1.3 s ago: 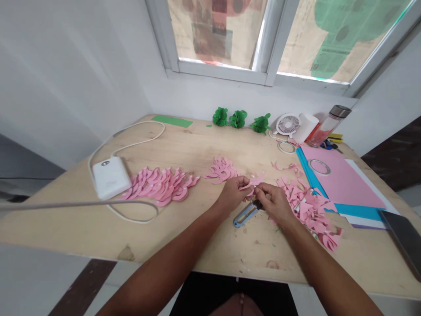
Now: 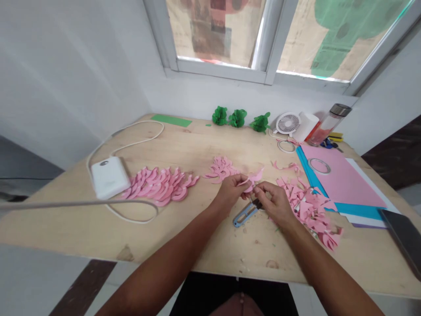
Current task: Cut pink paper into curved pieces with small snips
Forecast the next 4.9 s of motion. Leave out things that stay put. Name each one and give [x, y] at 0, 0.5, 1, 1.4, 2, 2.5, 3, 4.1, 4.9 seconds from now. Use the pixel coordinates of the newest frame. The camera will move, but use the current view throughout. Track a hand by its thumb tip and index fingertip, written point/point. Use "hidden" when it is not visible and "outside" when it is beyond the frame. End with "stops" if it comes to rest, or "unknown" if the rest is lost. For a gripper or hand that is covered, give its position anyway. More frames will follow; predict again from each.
right hand: [256, 190]/[254, 198] [256, 190]/[255, 198] [256, 189]/[255, 198] [256, 190]/[255, 198] [256, 189]/[254, 196] [260, 189]/[255, 186] [259, 189]/[254, 188] [259, 190]/[253, 190] [259, 190]/[257, 193]

